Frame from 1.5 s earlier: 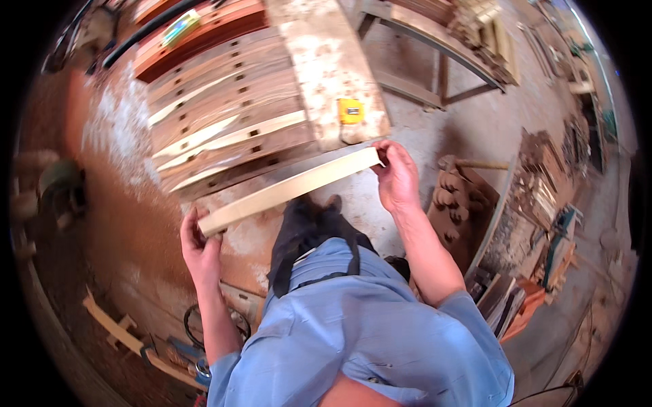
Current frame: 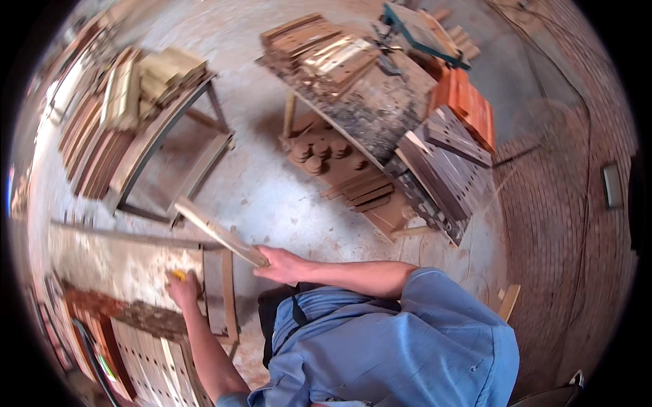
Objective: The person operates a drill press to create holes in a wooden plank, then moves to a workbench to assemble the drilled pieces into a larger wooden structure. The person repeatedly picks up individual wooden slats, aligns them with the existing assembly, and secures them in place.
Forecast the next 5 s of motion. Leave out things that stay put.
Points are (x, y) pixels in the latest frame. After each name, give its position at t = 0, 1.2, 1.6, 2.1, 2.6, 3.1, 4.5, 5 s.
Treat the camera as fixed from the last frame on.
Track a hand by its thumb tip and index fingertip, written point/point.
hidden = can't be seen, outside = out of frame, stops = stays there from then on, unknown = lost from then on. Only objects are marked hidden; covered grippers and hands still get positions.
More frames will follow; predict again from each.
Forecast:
pale wooden slat: (221, 233) (357, 153) (366, 107) (365, 94) hidden hidden hidden hidden
pale and brown wooden slat: (183, 377) (183, 377) (183, 377) (183, 377) (183, 377) (184, 371) (157, 326) (249, 201)
yellow tape measure: (178, 276) (127, 280) (133, 279) stops
left hand: (190, 274)/(165, 270) (132, 272)/(123, 282) (131, 262)/(114, 265) (154, 266)/(132, 268) (208, 290)/(188, 286) (200, 387)/(183, 391) (195, 358)/(193, 356) (250, 266)/(248, 255)
right hand: (256, 271)/(253, 249) (345, 167)/(347, 170) (356, 114)/(362, 120) (355, 105)/(362, 111) (375, 110)/(372, 119) (305, 186)/(308, 193) (263, 238)/(263, 238) (242, 240)/(248, 236)

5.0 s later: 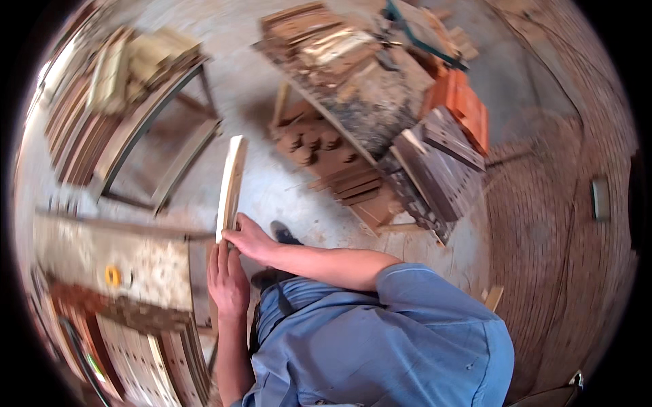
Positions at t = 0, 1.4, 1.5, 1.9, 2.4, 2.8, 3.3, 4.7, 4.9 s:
pale and brown wooden slat: (231, 190) (364, 90) (359, 86) hidden hidden hidden hidden (379, 104) (379, 104)
two-tone mortised wooden slat: (161, 370) (161, 370) (161, 370) (161, 370) (177, 380) (177, 378) (181, 342) (252, 176) (254, 177)
left hand: (236, 259)/(232, 248) (214, 296)/(207, 293) (217, 307)/(208, 302) (222, 322)/(212, 317) (193, 401)/(184, 402) (195, 402)/(188, 404) (209, 388)/(203, 390) (268, 257)/(243, 235) (275, 260)/(252, 237)
right hand: (225, 232)/(232, 227) (358, 92)/(369, 99) (350, 93)/(360, 96) (376, 98)/(377, 100) (339, 144)/(339, 149) (317, 199)/(322, 207) (288, 236)/(287, 232) (257, 211)/(248, 207) (265, 205)/(248, 208)

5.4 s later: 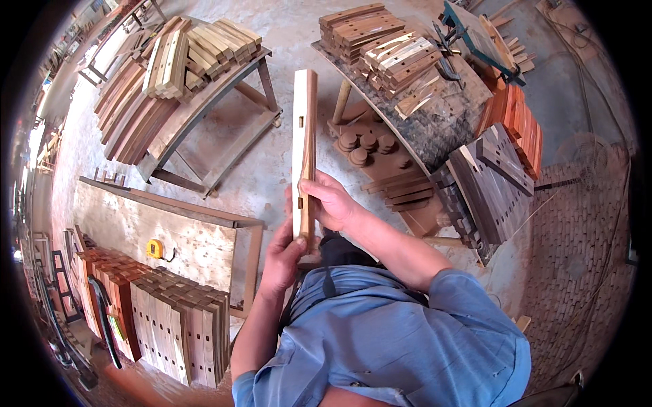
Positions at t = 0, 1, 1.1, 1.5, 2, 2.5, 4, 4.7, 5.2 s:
two-tone mortised wooden slat: (304, 158) (319, 238) (318, 237) (316, 207) (346, 152) (366, 107) (391, 76) (390, 66) (401, 66)
left hand: (305, 239)/(303, 215) (286, 253)/(280, 238) (286, 252)/(279, 238) (281, 222)/(277, 206) (312, 158)/(312, 139) (335, 108)/(340, 94) (337, 28)/(331, 21) (333, 28)/(330, 19) (330, 31)/(326, 23)
right hand: (301, 183)/(291, 174) (333, 248)/(330, 232) (332, 248)/(330, 231) (328, 219)/(327, 205) (351, 172)/(353, 160) (369, 134)/(375, 127) (389, 109)/(396, 111) (389, 99)/(394, 101) (403, 87)/(391, 90)

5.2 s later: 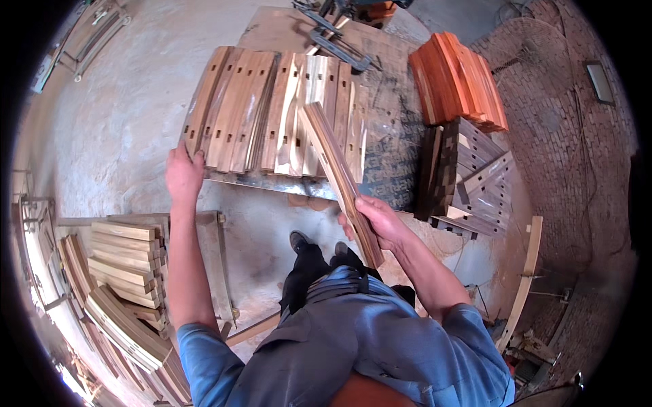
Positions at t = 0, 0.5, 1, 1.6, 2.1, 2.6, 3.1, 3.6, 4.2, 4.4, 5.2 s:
two-tone mortised wooden slat: (341, 183) (349, 175) (347, 179) (344, 185) (348, 182) (326, 130) (290, 82) (268, 67) (284, 99) (293, 87) (335, 61)
left hand: (198, 153)/(182, 143) (197, 151)/(183, 142) (203, 149)/(189, 139) (207, 148)/(192, 140) (204, 188)/(189, 175) (209, 253)/(198, 245) (209, 296)/(198, 291) (223, 285)/(212, 277) (212, 196)/(196, 178) (207, 165)/(189, 150) (211, 143)/(195, 136)
right hand: (356, 197)/(342, 204) (363, 178)/(342, 190) (356, 188)/(344, 197) (350, 197)/(339, 200) (352, 197)/(343, 199) (336, 152)/(342, 146) (302, 101)/(314, 93) (278, 79)/(288, 70) (303, 112)/(304, 101) (319, 106)/(321, 97) (348, 83)/(350, 72)

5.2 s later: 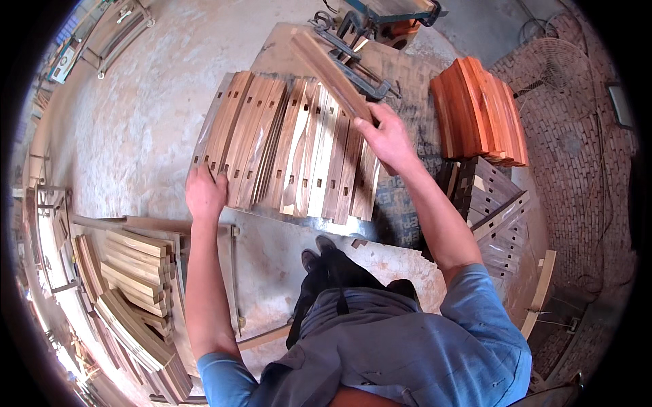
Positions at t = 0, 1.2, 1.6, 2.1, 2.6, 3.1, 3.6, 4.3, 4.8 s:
two-tone mortised wooden slat: (346, 97) (354, 87) (369, 106) (363, 141) (376, 140) (329, 101) (276, 92) hidden hidden
left hand: (220, 174)/(205, 165) (219, 173)/(203, 164) (310, 210)/(299, 187) (344, 223)/(335, 196) (348, 221)/(347, 198) (324, 225)/(313, 197) (266, 311)/(248, 301) (296, 364)/(279, 361) outside
right hand: (358, 122)/(362, 108) (365, 108)/(369, 97) (375, 120)/(376, 117) (372, 146)/(361, 147) (384, 145)/(367, 146) (338, 120)/(340, 116) (293, 102)/(300, 91) (263, 53)/(257, 70) (305, 335)/(316, 336)

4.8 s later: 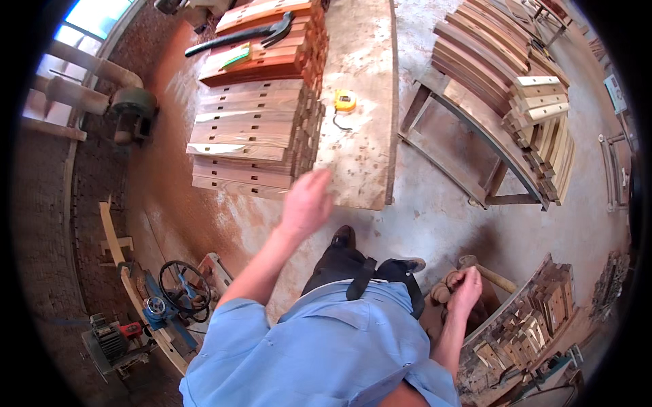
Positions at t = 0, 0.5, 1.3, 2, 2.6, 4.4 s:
cream-edged mortised wooden slat: (238, 151) (234, 148) (227, 162) (318, 177) (474, 355) hidden
left hand: (328, 191)/(325, 171) (228, 158)/(223, 138) (212, 164)/(213, 149) (308, 179)/(323, 166) (370, 155)/(381, 139) (311, 193)/(315, 176)
right hand: (474, 266)/(464, 275) (432, 240)/(423, 247) (420, 237)/(412, 243) (346, 228)/(363, 198) (456, 338)/(458, 336) (473, 370)/(469, 371)

